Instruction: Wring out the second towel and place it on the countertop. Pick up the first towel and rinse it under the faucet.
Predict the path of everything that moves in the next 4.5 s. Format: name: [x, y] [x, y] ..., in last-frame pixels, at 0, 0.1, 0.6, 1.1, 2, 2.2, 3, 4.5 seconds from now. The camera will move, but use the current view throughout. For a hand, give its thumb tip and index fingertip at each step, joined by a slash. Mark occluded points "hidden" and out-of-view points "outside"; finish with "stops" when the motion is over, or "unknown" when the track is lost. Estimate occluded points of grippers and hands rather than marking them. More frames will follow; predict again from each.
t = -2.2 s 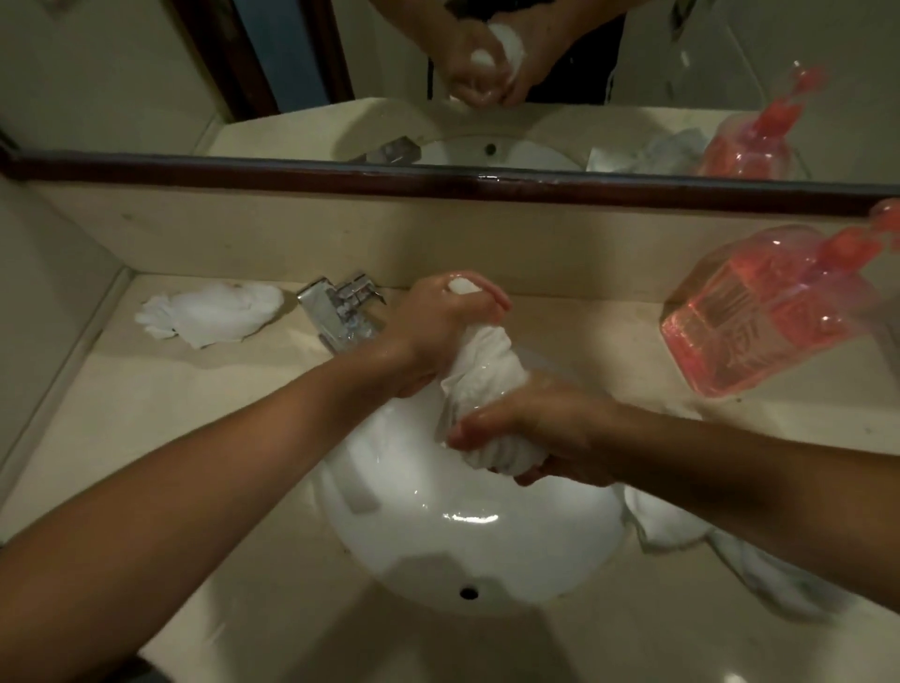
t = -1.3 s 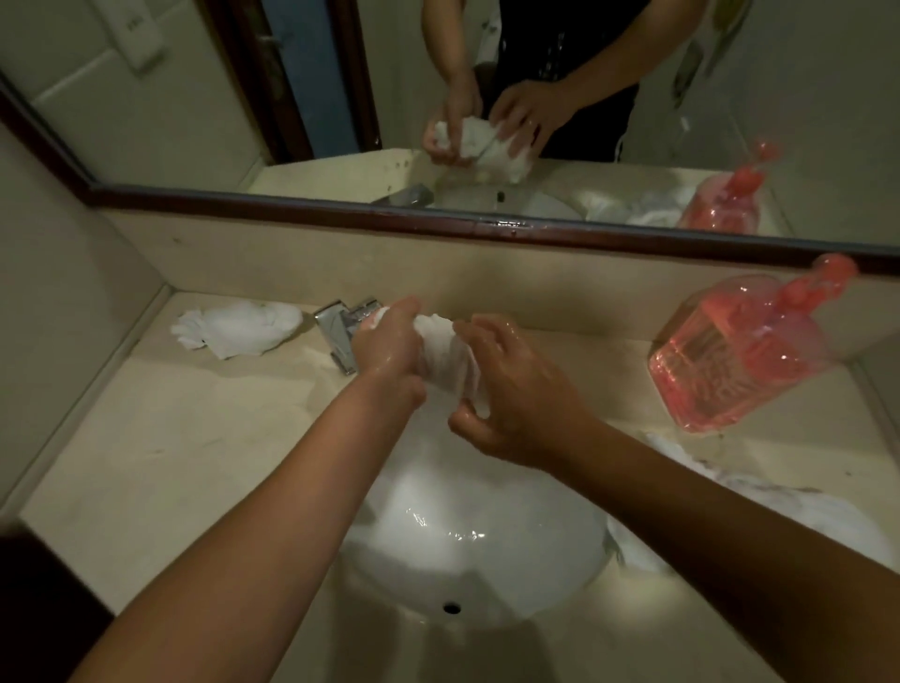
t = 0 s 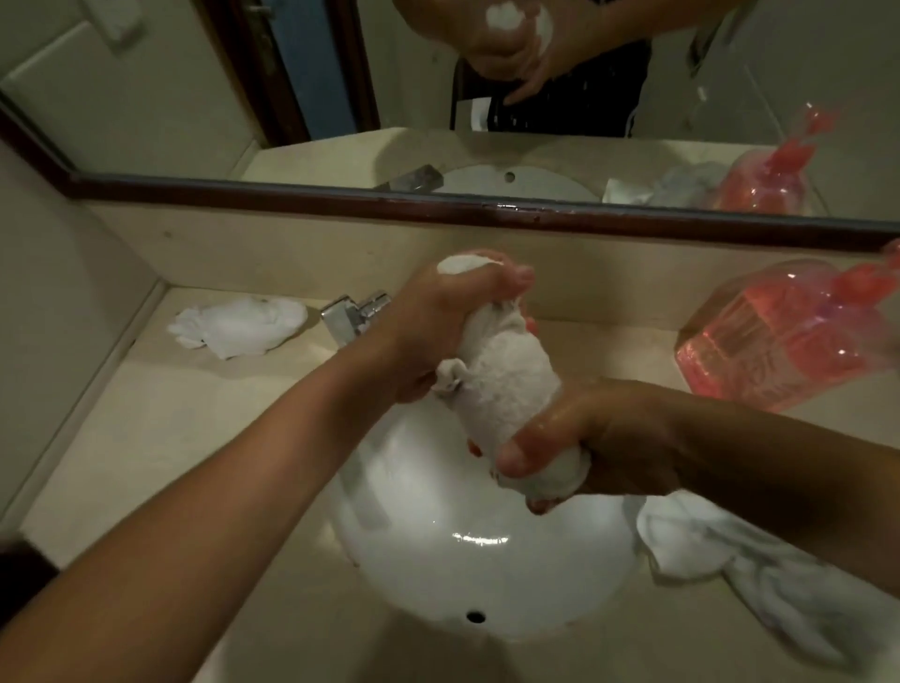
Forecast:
white towel: [506, 383] [505, 381] [499, 382] [484, 339] [539, 388] [527, 402] [511, 390] [261, 382]
left hand: [528, 277]/[507, 293] [525, 297]/[511, 300] [523, 320]/[516, 324] [514, 255]/[491, 282] [548, 262]/[513, 266] [556, 304]/[538, 267] [532, 314]/[527, 303] [161, 366]/[186, 365]
right hand: [510, 474]/[471, 427] [489, 473]/[469, 424] [463, 437]/[489, 399] [487, 434]/[508, 295] [613, 368]/[494, 397] [552, 463]/[500, 406] [507, 455]/[512, 370] [246, 341]/[247, 354]

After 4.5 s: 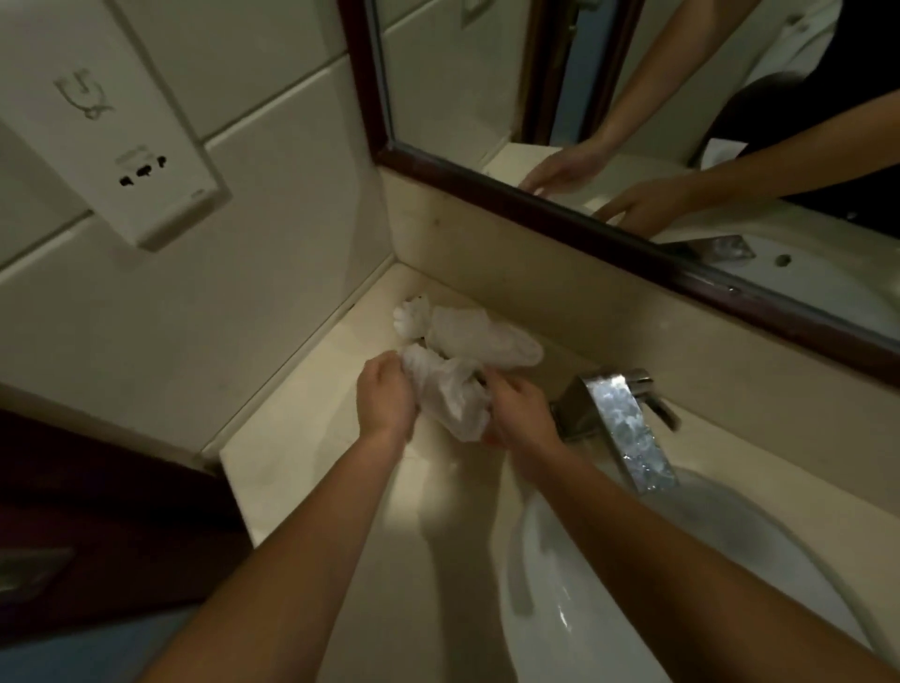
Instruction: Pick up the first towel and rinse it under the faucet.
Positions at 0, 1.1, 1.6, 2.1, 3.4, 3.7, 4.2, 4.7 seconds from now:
white towel: [450, 391] [429, 374] stops
left hand: [392, 357]/[408, 361] outside outside outside [772, 596]/[721, 565] [606, 532]/[592, 532] [569, 517]/[566, 542] [627, 523]/[583, 487]
right hand: [485, 369]/[474, 378] outside outside outside outside/[833, 550] [760, 602]/[728, 571] [708, 567]/[686, 548] [732, 550]/[734, 532]

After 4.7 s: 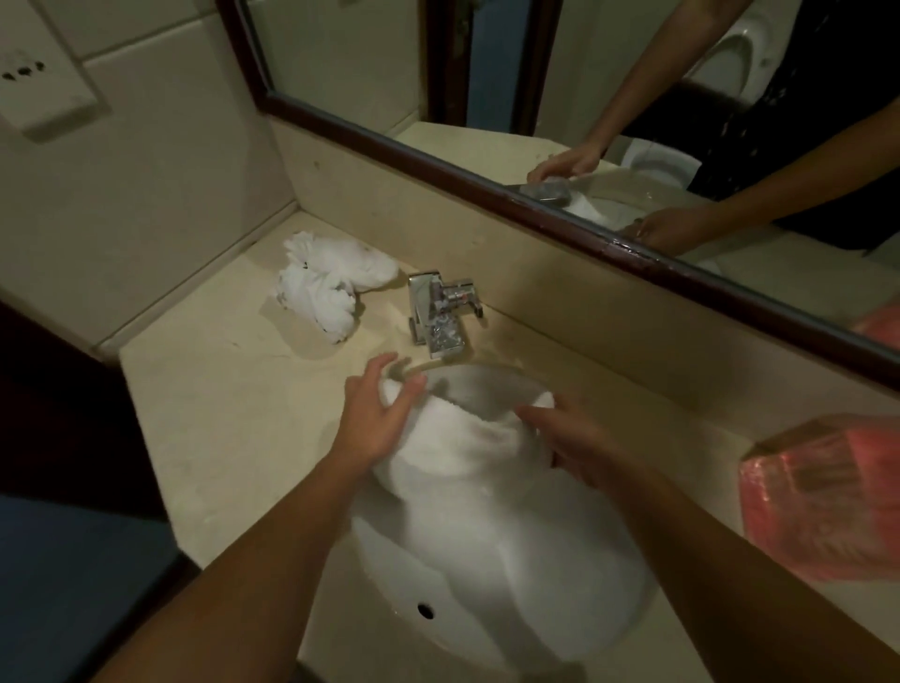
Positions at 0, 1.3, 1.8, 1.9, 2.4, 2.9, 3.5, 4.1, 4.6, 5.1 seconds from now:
white towel: [461, 444] [486, 443] [485, 446] [480, 441] [433, 422] [440, 421] [462, 404] [457, 408] stops
left hand: [421, 373]/[402, 358] [447, 341]/[504, 393] [398, 381]/[471, 413] [399, 387]/[464, 410] [385, 373]/[444, 387] [392, 365]/[449, 388] [416, 338]/[466, 362] [414, 340]/[454, 361] [418, 336]/[459, 362] [425, 342]/[443, 359]
right hand: [514, 405]/[527, 400] [508, 360]/[471, 384] [522, 410]/[493, 414] [516, 409]/[490, 414] [481, 301]/[486, 303] [492, 292]/[478, 313] [494, 374]/[488, 377] [501, 396]/[516, 380] [503, 396]/[513, 383] [491, 399]/[532, 389]

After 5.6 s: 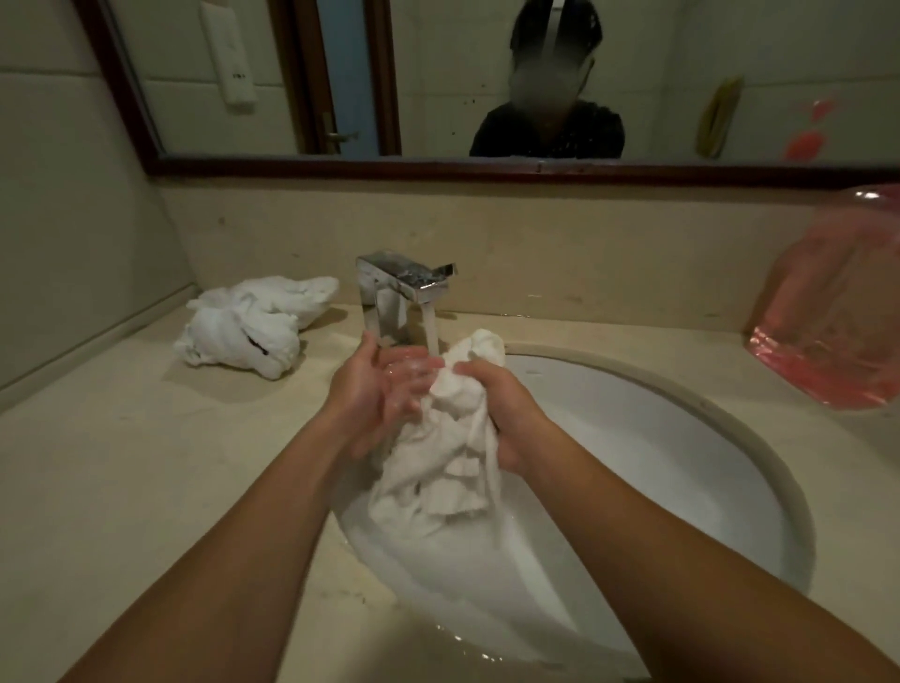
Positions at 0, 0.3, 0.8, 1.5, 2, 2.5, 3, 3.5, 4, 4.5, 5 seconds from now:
white towel: [447, 437] [460, 388] [461, 392] [457, 388] [437, 381] [449, 387] [448, 398] [469, 381] [449, 378] stops
left hand: [366, 334]/[418, 362] [387, 324]/[409, 359] [387, 309]/[450, 355] [423, 303]/[432, 339] [397, 299]/[386, 316] [417, 302]/[420, 334] [393, 304]/[408, 350] [404, 315]/[465, 362] [397, 304]/[424, 330] [404, 322]/[412, 335] [421, 303]/[428, 331]
right hand: [445, 372]/[439, 383] [493, 347]/[475, 351] [492, 345]/[472, 345] [486, 329]/[448, 342] [473, 332]/[450, 356] [500, 310]/[474, 355] [498, 333]/[478, 365] [500, 308]/[498, 328] [486, 333]/[472, 344] [438, 396]/[450, 348] [473, 323]/[469, 334]

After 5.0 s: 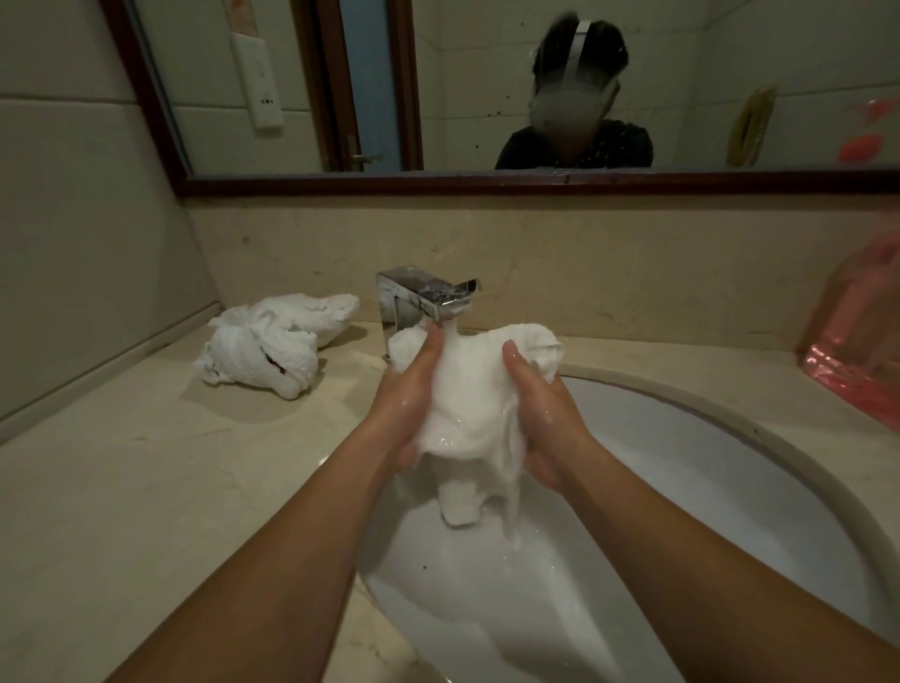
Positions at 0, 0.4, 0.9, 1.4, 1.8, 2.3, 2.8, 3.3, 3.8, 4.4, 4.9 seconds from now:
white towel: [470, 406] [473, 413] [468, 421] [501, 414] [447, 418] [454, 402] [465, 415] [472, 421] [472, 427] [474, 423] [464, 425]
left hand: [444, 320]/[451, 350] [427, 324]/[439, 351] [409, 323]/[426, 361] [428, 320]/[445, 368] [381, 312]/[459, 368] [356, 315]/[440, 335] [399, 317]/[479, 361] [410, 336]/[460, 369] [406, 327]/[467, 368] [432, 326]/[444, 366] [408, 319]/[434, 365]
right hand: [499, 342]/[494, 354] [533, 336]/[503, 377] [525, 344]/[498, 385] [539, 326]/[521, 349] [496, 340]/[459, 366] [490, 352]/[466, 375] [479, 348]/[495, 360] [514, 342]/[518, 348] [492, 356]/[505, 371] [519, 335]/[509, 349] [508, 347]/[527, 348]

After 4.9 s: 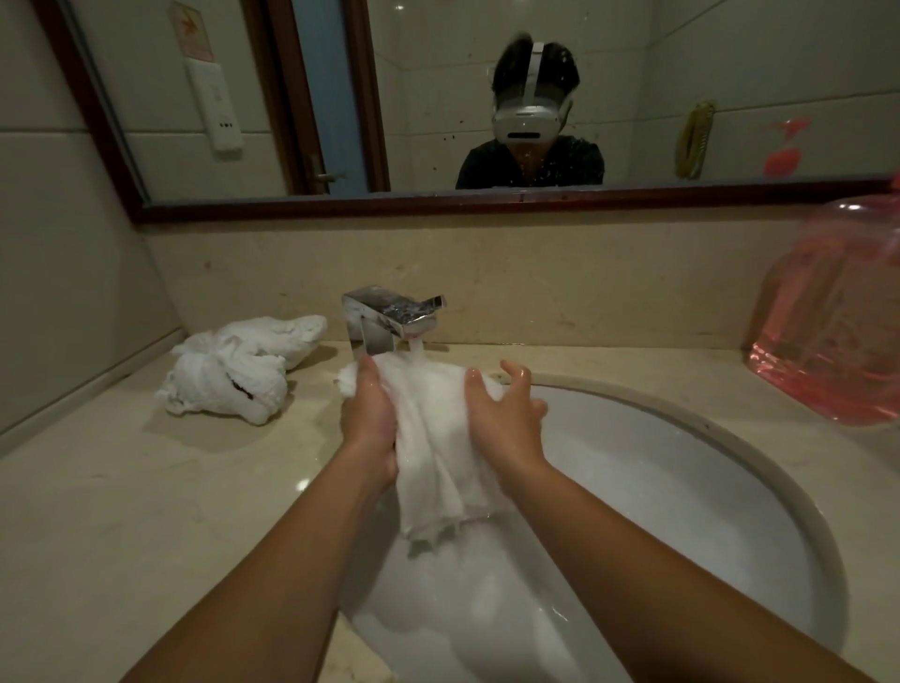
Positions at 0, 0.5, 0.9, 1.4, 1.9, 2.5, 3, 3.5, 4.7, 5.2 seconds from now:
white towel: [436, 439] [438, 433] [445, 449] [458, 430] [450, 430] [442, 430] [439, 430] [447, 447] [433, 413] [439, 417]
left hand: [375, 338]/[404, 381] [379, 339]/[441, 381] [346, 340]/[423, 379] [405, 356]/[456, 399] [377, 338]/[414, 371] [377, 345]/[415, 376] [380, 326]/[420, 361] [392, 348]/[422, 368] [385, 344]/[404, 369] [374, 335]/[410, 366]
right hand: [474, 360]/[494, 360] [475, 365]/[455, 388] [467, 390]/[461, 406] [495, 352]/[445, 384] [484, 358]/[479, 366] [480, 358]/[471, 362] [474, 351]/[467, 348] [481, 355]/[461, 384] [473, 358]/[466, 347] [492, 363]/[486, 368]

